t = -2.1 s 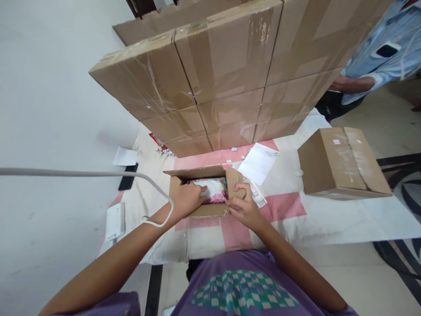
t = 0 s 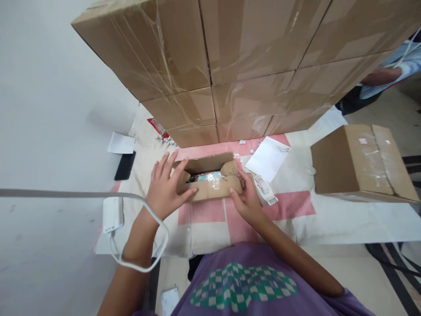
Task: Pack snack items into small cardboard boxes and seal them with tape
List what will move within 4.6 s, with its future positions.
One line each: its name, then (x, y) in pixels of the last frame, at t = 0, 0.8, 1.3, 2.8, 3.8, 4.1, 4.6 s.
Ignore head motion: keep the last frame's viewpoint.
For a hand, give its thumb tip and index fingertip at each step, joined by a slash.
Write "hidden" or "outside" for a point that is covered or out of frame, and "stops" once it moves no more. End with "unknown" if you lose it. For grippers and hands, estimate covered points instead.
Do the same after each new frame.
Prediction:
left hand: (193, 186)/(187, 161) (206, 193)/(206, 173) (275, 208)/(269, 187) (255, 226)/(252, 227) (211, 177)/(208, 169) (210, 169)/(208, 159) (211, 176)/(207, 160)
right hand: (233, 188)/(236, 169) (274, 186)/(273, 195) (270, 193)/(272, 200) (258, 231)/(254, 233) (223, 192)/(222, 167) (223, 191)/(222, 167) (244, 178)/(237, 170)

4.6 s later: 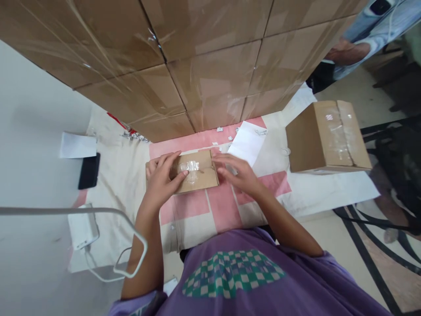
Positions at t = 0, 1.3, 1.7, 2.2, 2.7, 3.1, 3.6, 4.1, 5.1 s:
small cardboard box with pink snack: (185, 172) (186, 173) (187, 173) (187, 174) (180, 182) (179, 182) (275, 200) (357, 240) (348, 207)
left hand: (186, 170)/(181, 153) (183, 166)/(181, 154) (183, 166)/(181, 155) (184, 167)/(184, 157) (177, 171)/(178, 162) (173, 171)/(174, 162) (174, 161)/(172, 157) (194, 160)/(193, 161) (194, 160)/(193, 162)
right hand: (220, 168)/(212, 160) (226, 151)/(227, 156) (221, 174)/(223, 175) (219, 182)/(219, 172) (206, 193)/(207, 170) (198, 209)/(197, 171) (287, 241)/(344, 217) (337, 254)/(412, 270) (330, 227)/(399, 236)

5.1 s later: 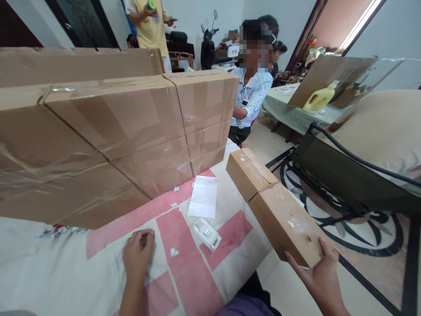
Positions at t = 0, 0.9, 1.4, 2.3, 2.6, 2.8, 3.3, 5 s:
small cardboard box with pink snack: (287, 225) (274, 200) (274, 199) (271, 188) (269, 182) (266, 178) (264, 173) hidden
taped small cardboard box: (250, 173) (250, 173) (250, 173) (249, 151) (247, 147) (245, 144) (244, 140) hidden
left hand: (151, 233)/(151, 234) (151, 233)/(151, 234) (212, 175)/(207, 172) (250, 153)/(237, 143) unknown
right hand: (286, 251)/(320, 235) (272, 222)/(300, 206) (272, 221)/(299, 206) (278, 205)/(276, 197) (275, 198)/(272, 190) (272, 192)/(270, 184) (269, 186)/(266, 178) unknown

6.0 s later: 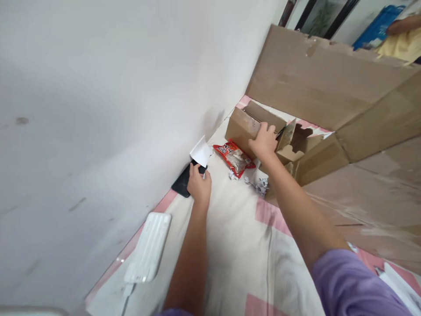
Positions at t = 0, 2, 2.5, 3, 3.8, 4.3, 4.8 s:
small cardboard box with tabbed flaps: (253, 130) outside outside outside stops
red snack bag: (234, 158) (237, 160) (222, 135) (245, 169) (239, 166) (263, 167) outside
left hand: (205, 172)/(201, 165) (238, 171)/(243, 161) (218, 131)/(228, 133) (261, 153)/(250, 158) (269, 157)/(238, 154) (292, 142)/(255, 152) outside
right hand: (249, 141)/(259, 126) outside outside outside outside outside outside

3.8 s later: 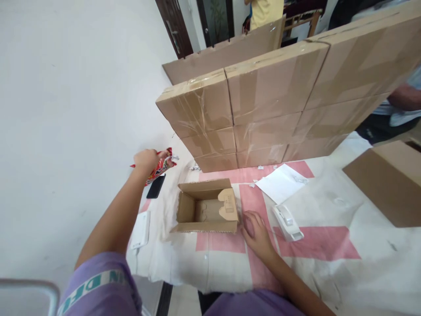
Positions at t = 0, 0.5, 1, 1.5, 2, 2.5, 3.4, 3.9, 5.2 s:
small cardboard box with tabbed flaps: (207, 208) (207, 208) (207, 208) (204, 212) (205, 212) (193, 221) (227, 234) (231, 224) (233, 204)
red snack bag: (160, 164) (163, 158) (217, 203) (215, 220) (198, 213) (196, 225) (196, 225) hidden hidden
left hand: (168, 151)/(157, 159) (159, 142)/(155, 154) (212, 203)/(202, 202) (206, 216)/(211, 212) (183, 215)/(192, 214) (197, 212)/(196, 204) (201, 225)/(199, 211) (213, 233)/(215, 222) (230, 219)/(227, 198)
right hand: (245, 225)/(244, 215) (245, 225)/(243, 215) (245, 225)/(243, 216) (226, 208)/(218, 210) (229, 209)/(217, 197) (229, 233)/(219, 219) (256, 245)/(254, 210) (251, 220)/(256, 195) (298, 229)/(296, 234)

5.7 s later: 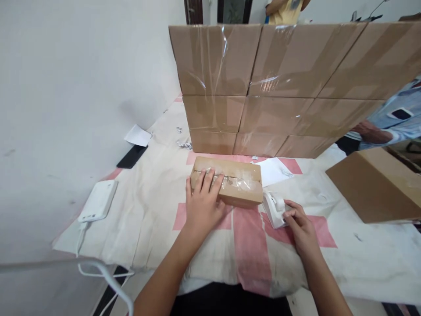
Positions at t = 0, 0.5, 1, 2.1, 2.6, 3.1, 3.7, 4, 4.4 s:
white tape dispenser: (276, 210) (281, 217) (279, 215) (279, 213) stops
left hand: (219, 198)/(222, 175) (289, 232)/(292, 205) (286, 228)/(283, 194) (283, 224)/(281, 194) (284, 228)/(281, 195) (296, 239)/(293, 236) (243, 179)/(238, 182) (201, 163)/(198, 165) (201, 170)/(203, 152)

